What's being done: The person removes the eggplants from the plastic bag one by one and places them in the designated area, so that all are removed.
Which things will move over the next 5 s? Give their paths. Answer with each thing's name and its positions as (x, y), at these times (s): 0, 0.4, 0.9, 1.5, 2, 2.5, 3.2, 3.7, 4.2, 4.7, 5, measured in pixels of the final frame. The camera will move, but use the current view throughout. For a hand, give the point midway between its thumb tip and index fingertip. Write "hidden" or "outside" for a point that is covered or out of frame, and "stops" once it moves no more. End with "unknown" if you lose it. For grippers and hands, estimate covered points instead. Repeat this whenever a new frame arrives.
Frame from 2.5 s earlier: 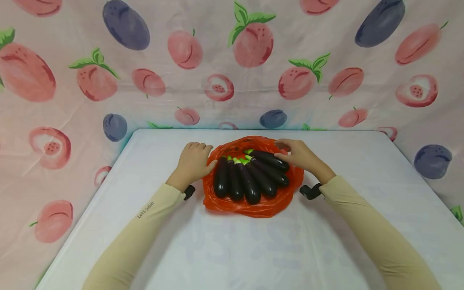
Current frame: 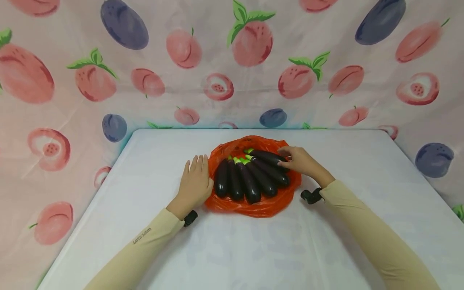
dark purple eggplant: (270, 159) (270, 159) (269, 158) (270, 158) (270, 157) (271, 157) (273, 155) (274, 153) (278, 153) (294, 144) (302, 137)
right hand: (278, 158) (280, 159) (280, 160) (281, 161) (281, 161) (283, 160) (283, 157) (284, 154) (291, 155) (307, 146) (315, 142)

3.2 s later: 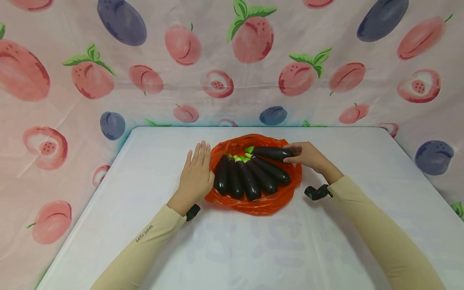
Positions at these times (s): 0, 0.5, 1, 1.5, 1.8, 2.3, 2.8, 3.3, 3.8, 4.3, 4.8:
dark purple eggplant: (273, 153) (274, 151) (279, 151) (294, 142) (303, 135) (315, 127) (318, 130) (315, 136) (310, 141) (308, 144) (305, 146)
right hand: (284, 155) (285, 153) (291, 153) (307, 145) (316, 140) (325, 135) (327, 137) (323, 142) (320, 147) (318, 150) (316, 154)

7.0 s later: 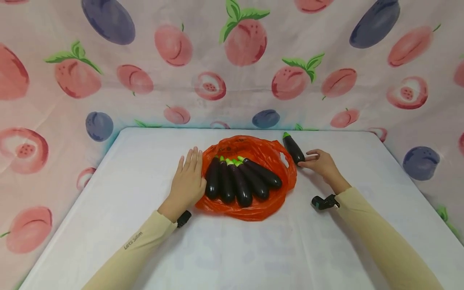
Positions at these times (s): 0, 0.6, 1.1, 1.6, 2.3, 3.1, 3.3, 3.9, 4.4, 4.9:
right hand: (303, 158) (308, 146) (306, 141) (296, 147) (278, 161) (275, 169) (275, 172) (272, 177) stops

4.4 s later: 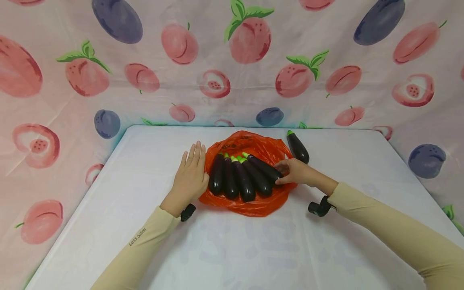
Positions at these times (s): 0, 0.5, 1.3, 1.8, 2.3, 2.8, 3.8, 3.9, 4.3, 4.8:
dark purple eggplant: (265, 168) (265, 168) (266, 167) (266, 167) (268, 166) (267, 164) (269, 158) (270, 157) (275, 149) (289, 136)
right hand: (275, 175) (275, 176) (278, 174) (279, 173) (282, 171) (281, 168) (285, 164) (286, 163) (290, 157) (304, 145)

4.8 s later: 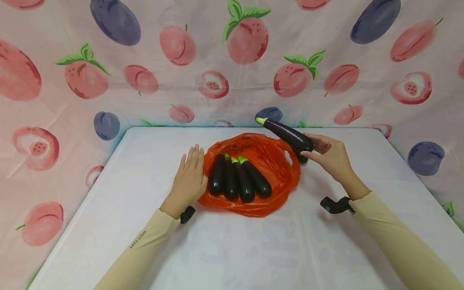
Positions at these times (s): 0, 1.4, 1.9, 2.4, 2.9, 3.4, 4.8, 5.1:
dark purple eggplant: (288, 135) (317, 132) (320, 135) (321, 139) (320, 141) (320, 143) (314, 144) (313, 144)
right hand: (303, 144) (327, 140) (329, 144) (330, 147) (331, 150) (329, 151) (323, 152) (322, 152)

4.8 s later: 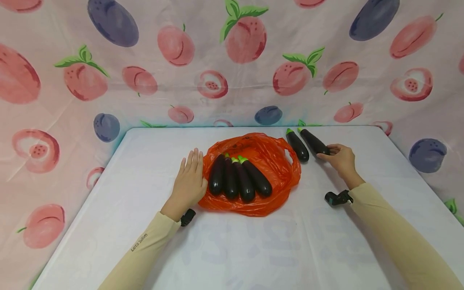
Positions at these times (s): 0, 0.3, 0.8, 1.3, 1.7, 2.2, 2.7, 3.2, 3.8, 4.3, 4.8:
right hand: (323, 151) (322, 151) (320, 151) (320, 150) (319, 150) (318, 151) (321, 152) (320, 151) (322, 149) (326, 142) (310, 146)

